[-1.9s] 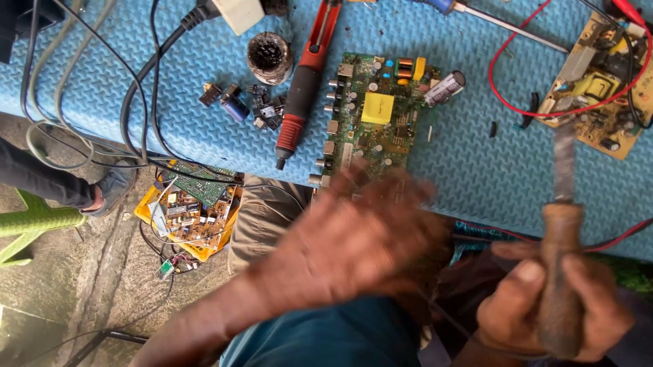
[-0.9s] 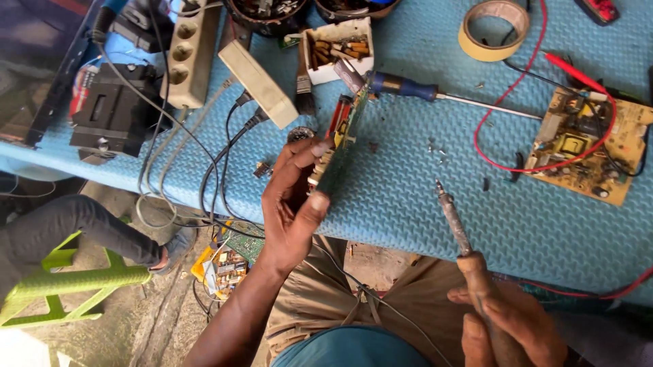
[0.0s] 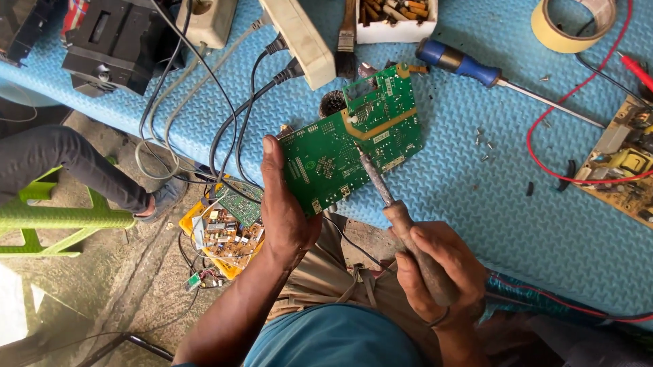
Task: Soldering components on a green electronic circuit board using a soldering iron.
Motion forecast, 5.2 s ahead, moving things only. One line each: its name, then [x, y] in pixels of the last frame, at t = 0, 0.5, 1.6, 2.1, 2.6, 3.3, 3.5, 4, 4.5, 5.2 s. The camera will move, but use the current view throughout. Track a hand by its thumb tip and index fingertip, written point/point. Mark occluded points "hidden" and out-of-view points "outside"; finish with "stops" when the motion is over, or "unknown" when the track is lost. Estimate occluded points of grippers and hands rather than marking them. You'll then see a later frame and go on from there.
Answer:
green circuit board: [350, 143] [350, 162] [413, 178] [422, 185] stops
soldering iron with wooden handle: [404, 226] [433, 247] [468, 292] [466, 298] [463, 298] [457, 297] [456, 295] [457, 291] stops
left hand: [267, 144]/[307, 127] [280, 180]/[315, 166] [361, 218]/[381, 208] [373, 219]/[383, 204] [375, 214]/[385, 207] [381, 212]/[390, 208] stops
right hand: [402, 254]/[416, 235] [433, 281]/[454, 258] [480, 331]/[468, 319] [469, 321]/[482, 296] [469, 321]/[477, 295] [464, 317]/[473, 296] [467, 315]/[475, 293] [471, 312]/[474, 286] [474, 315]/[474, 288] [477, 315]/[476, 286]

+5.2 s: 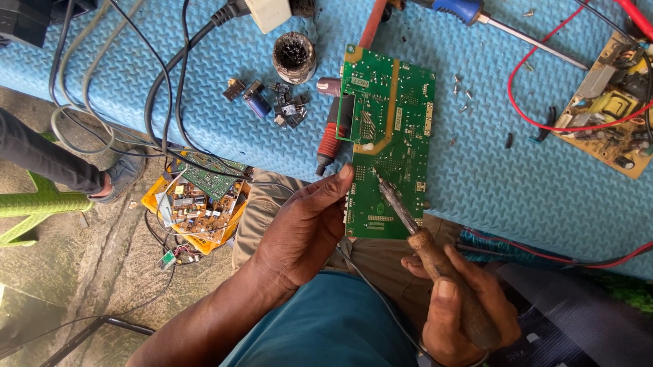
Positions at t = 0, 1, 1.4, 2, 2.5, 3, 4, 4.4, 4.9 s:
left hand: [348, 177]/[355, 171] [349, 178]/[358, 173] [347, 179]/[358, 172] [348, 174]/[358, 164] [347, 173]/[352, 164] [347, 170]/[352, 160] [349, 171]/[352, 169] [349, 171]/[356, 156] [348, 172]/[350, 172]

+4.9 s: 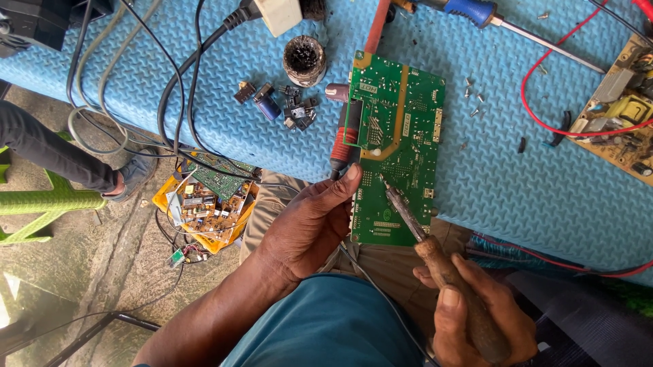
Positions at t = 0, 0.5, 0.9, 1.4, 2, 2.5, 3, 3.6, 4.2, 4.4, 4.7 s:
green circuit board: [396, 149] [395, 149] [395, 149] [395, 150] [396, 152] [397, 151] [396, 158] [392, 180] [444, 170] [460, 165] [466, 161]
soldering iron with wooden handle: [439, 263] [433, 263] [429, 264] [431, 265] [431, 266] [429, 269] [524, 285] [440, 257] [496, 267] [511, 268] [513, 263]
left hand: [356, 174]/[359, 174] [356, 174]/[353, 181] [355, 175]/[353, 179] [357, 175]/[364, 168] [360, 178]/[335, 197] [359, 176]/[329, 199] [352, 198]/[369, 184] [368, 200]/[383, 185] [404, 224]/[424, 193] [415, 227]/[437, 196] [420, 225]/[439, 193]
right hand: [449, 283]/[455, 257] [440, 287]/[449, 259] [434, 288]/[450, 260] [439, 289]/[450, 263] [436, 293]/[450, 264] [430, 297]/[446, 268] [507, 307]/[533, 309] [378, 266]/[427, 264] [447, 266]/[489, 292] [466, 264]/[506, 287] [475, 260]/[503, 273]

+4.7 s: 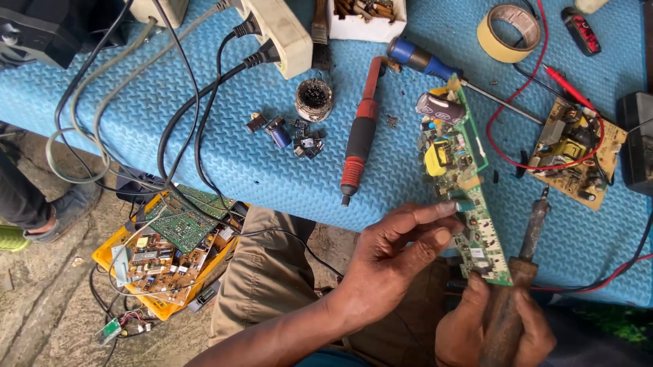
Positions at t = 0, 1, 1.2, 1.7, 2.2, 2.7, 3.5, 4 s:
green circuit board: [467, 183] [399, 202] [394, 204] [392, 203] [385, 203] [383, 201] stops
soldering iron with wooden handle: [516, 278] [460, 285] [433, 287] [442, 296] [509, 273] [386, 105] [366, 93] [478, 209]
left hand: [443, 237]/[454, 209] [377, 226]/[401, 207] [371, 229]/[389, 209] [365, 230]/[387, 217] [355, 229]/[400, 214] [354, 222]/[402, 220] [352, 216]/[397, 210] [348, 210]/[402, 218]
right hand: [482, 279]/[508, 290] [443, 322]/[443, 310] [389, 286]/[422, 303] [438, 332]/[467, 305] [515, 343]/[509, 285] [360, 102]/[369, 95] [348, 95]/[356, 76] [521, 221]/[475, 202]

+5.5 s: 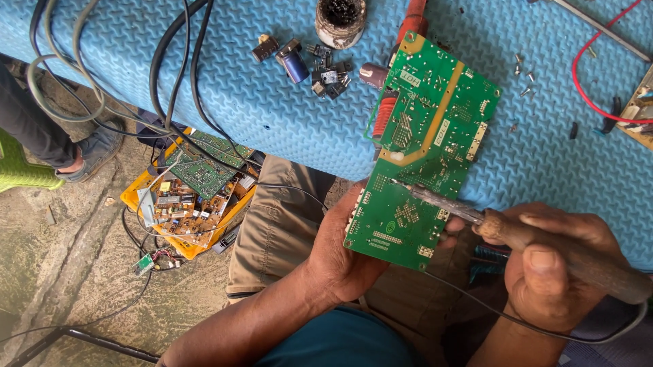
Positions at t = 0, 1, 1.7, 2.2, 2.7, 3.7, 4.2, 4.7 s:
soldering iron with wooden handle: [515, 232] [513, 226] [511, 214] stops
left hand: [373, 178]/[436, 175] [368, 176]/[435, 173] [364, 181]/[432, 173] [365, 181]/[430, 172] [362, 180]/[432, 169] [377, 190]/[432, 185] [368, 182]/[434, 191] [365, 184]/[430, 187]
right hand: [537, 250]/[534, 219] [533, 236]/[530, 206] [529, 232]/[524, 195] [529, 232]/[526, 195] [527, 231]/[525, 193] [529, 235]/[526, 199] [527, 236]/[527, 199] [523, 232]/[521, 194]

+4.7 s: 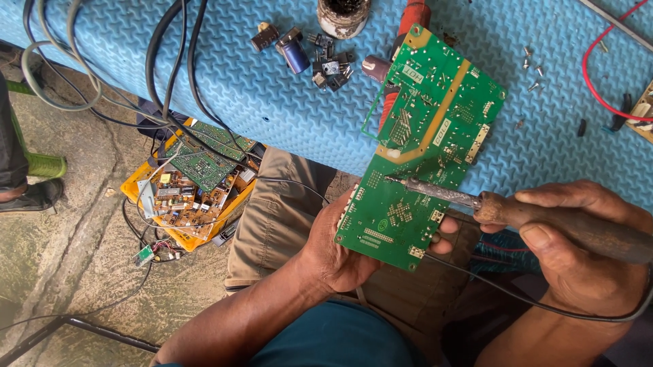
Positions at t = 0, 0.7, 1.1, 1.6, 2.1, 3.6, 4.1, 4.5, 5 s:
soldering iron with wooden handle: [513, 213] [509, 214] [512, 207] [515, 199] [511, 200] [508, 199] [508, 197] [506, 196] [503, 196]
left hand: [368, 178]/[434, 182] [368, 182]/[428, 175] [372, 183]/[431, 172] [374, 183]/[432, 175] [364, 178]/[424, 170] [358, 176]/[421, 168] [357, 173]/[421, 166] stops
right hand: [529, 230]/[528, 191] [523, 230]/[521, 193] [531, 220]/[523, 182] [539, 212]/[525, 171] [533, 218]/[526, 173] [550, 230]/[526, 184] [530, 217]/[526, 177] [526, 208]/[517, 174] [520, 212]/[514, 173]

